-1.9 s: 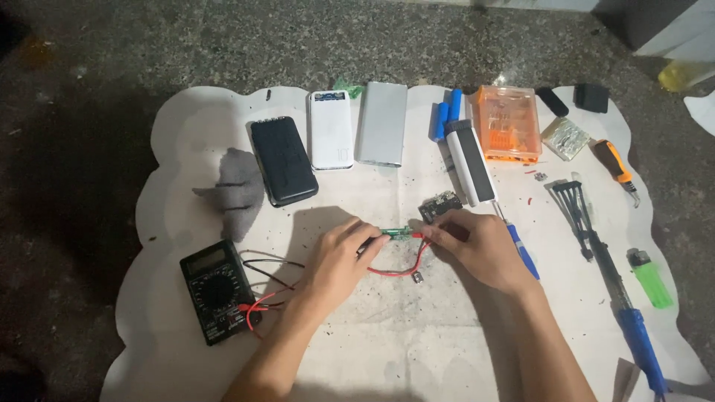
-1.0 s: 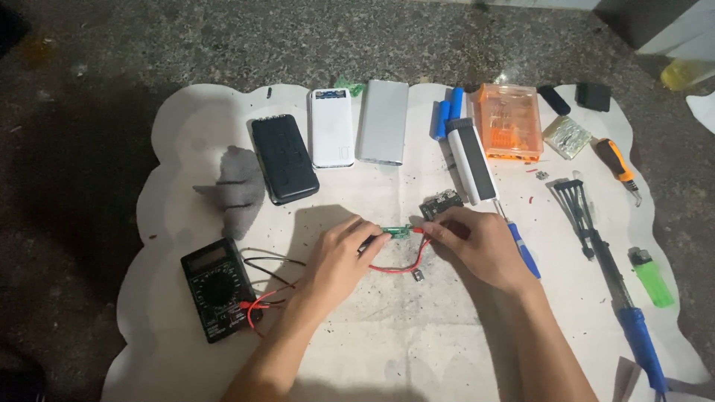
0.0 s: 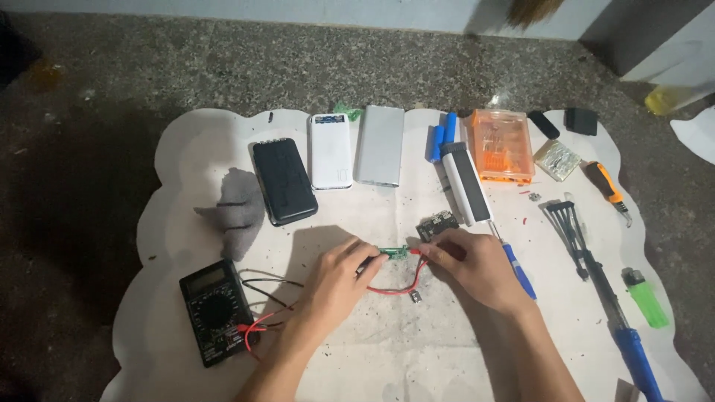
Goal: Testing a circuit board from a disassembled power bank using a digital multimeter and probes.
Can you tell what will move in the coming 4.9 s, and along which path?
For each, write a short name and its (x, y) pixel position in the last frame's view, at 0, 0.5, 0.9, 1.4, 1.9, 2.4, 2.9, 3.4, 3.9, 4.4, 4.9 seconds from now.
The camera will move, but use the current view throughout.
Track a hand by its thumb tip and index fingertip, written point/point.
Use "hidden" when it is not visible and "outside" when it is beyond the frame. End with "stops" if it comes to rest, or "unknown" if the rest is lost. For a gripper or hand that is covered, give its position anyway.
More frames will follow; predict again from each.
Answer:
black multimeter probe: (364, 264) (333, 256) (336, 256) (337, 257) (345, 261) (370, 267) (371, 267) (368, 268) (330, 254) (339, 260) (336, 258)
red multimeter probe: (440, 250) (441, 256) (420, 258) (441, 249) (450, 254) (444, 252) (444, 249) (444, 250) (441, 254) (422, 261) (431, 259)
left hand: (383, 257)/(379, 259) (354, 254)/(354, 257) (355, 251)/(353, 255) (360, 251)/(358, 255) (370, 256)/(365, 259) (389, 260)/(385, 264) (391, 260)/(386, 263) (388, 259)/(382, 264) (354, 244)/(349, 245) (362, 252)/(361, 257) (359, 252)/(357, 254)
right hand: (424, 248)/(433, 252) (422, 255)/(431, 257) (399, 258)/(408, 257) (425, 248)/(431, 249) (424, 257)/(430, 254) (430, 256)/(433, 256) (426, 248)/(433, 248) (426, 252)/(431, 252) (420, 254)/(423, 253) (403, 261)/(407, 258) (414, 257)/(419, 259)

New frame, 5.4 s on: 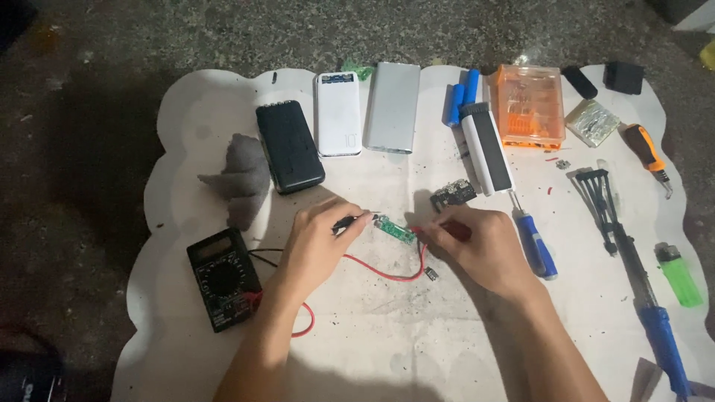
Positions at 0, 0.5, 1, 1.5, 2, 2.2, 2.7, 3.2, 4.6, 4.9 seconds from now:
red multimeter probe: (445, 230) (439, 248) (430, 231) (430, 230) (431, 229) (431, 230) (432, 230) (432, 231) (437, 230) (439, 228)
left hand: (369, 215)/(368, 217) (358, 226)/(358, 229) (364, 228)/(365, 233) (366, 226)/(366, 229) stops
right hand: (427, 227)/(436, 228) (419, 251)/(426, 253) (409, 230)/(415, 232) (410, 227)/(415, 231) (413, 228)/(416, 231) (410, 229)/(415, 233) (410, 227)/(415, 231) (410, 227)/(416, 231) (416, 229)/(423, 234) (416, 227)/(422, 231)

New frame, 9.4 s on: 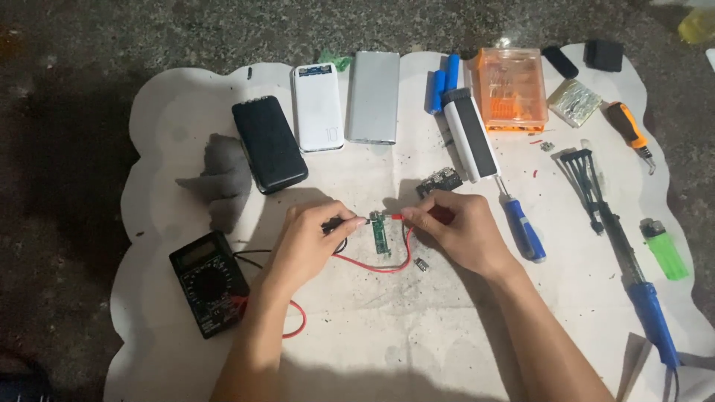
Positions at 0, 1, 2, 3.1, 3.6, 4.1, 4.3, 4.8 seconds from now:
red multimeter probe: (430, 214) (431, 217) (434, 222) (436, 227) (435, 228) (435, 229) (434, 232) (416, 257)
right hand: (407, 215)/(415, 220) (408, 220)/(413, 224) (411, 235)/(412, 229) (411, 237)/(413, 235) (412, 238)/(414, 237) (413, 239)/(415, 235) (412, 242)/(413, 239) (390, 274)/(390, 272)

